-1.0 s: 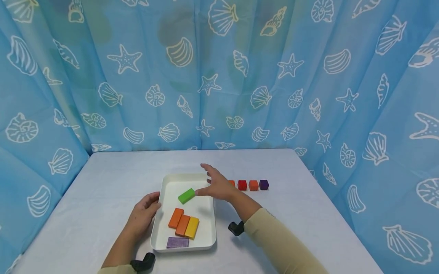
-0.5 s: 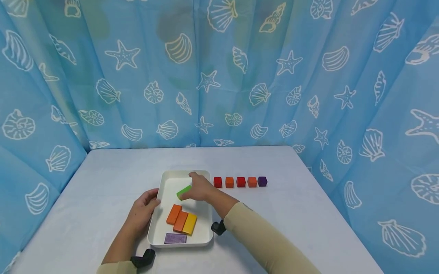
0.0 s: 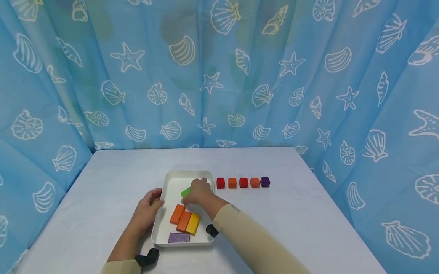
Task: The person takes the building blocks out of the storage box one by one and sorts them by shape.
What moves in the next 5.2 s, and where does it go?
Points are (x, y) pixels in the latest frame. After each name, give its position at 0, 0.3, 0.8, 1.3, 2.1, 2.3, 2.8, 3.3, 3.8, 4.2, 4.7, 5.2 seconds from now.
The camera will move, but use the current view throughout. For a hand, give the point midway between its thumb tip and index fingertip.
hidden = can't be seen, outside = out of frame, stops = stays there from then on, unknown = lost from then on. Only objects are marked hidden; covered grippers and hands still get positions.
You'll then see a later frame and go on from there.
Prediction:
green rectangular block: (186, 193) (185, 192) (185, 185) (210, 189) (224, 214) stops
right hand: (193, 192) (192, 191) (191, 184) (212, 188) (226, 213) (227, 214) (227, 215) (225, 208) (215, 217) (201, 205) (176, 201) (181, 214)

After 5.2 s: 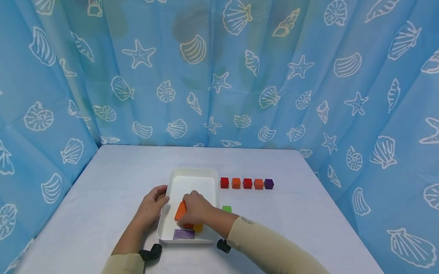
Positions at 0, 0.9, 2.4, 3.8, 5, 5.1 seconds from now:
orange rectangular block: (180, 212) (187, 210) (243, 216) (248, 208) stops
right hand: (186, 212) (189, 209) (241, 214) (238, 202) (184, 231) (184, 231)

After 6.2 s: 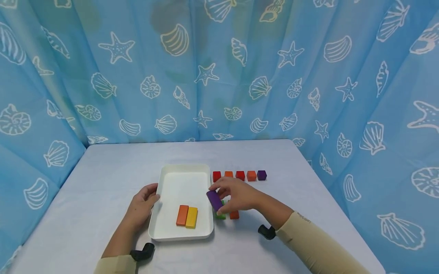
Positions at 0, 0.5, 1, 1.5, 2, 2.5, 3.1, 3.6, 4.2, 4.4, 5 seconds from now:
purple rectangular block: (215, 201) (243, 204) (247, 209) stops
right hand: (216, 199) (243, 203) (247, 207) (247, 206) (247, 206) (239, 198) (201, 197) (184, 212) (182, 214) (178, 214) (178, 213)

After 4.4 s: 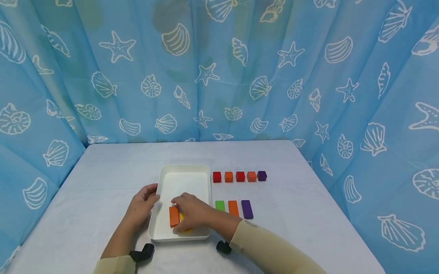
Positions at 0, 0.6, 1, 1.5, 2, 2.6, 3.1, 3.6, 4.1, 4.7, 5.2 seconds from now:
orange rectangular block: (174, 216) (176, 215) (177, 212) (192, 206) (219, 201) (256, 202) (261, 207) stops
right hand: (178, 214) (178, 213) (179, 211) (193, 205) (218, 199) (254, 200) (260, 205) (259, 205) (259, 206) (252, 201) (217, 195)

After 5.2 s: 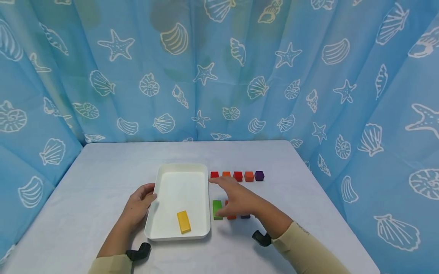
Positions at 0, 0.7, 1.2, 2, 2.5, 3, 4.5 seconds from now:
yellow rectangular block: (184, 221) (184, 221) (183, 222) (209, 209) (252, 202) (271, 206) (270, 207)
right hand: (214, 195) (187, 220) (186, 222) (210, 208) (251, 202) (268, 204) (269, 204)

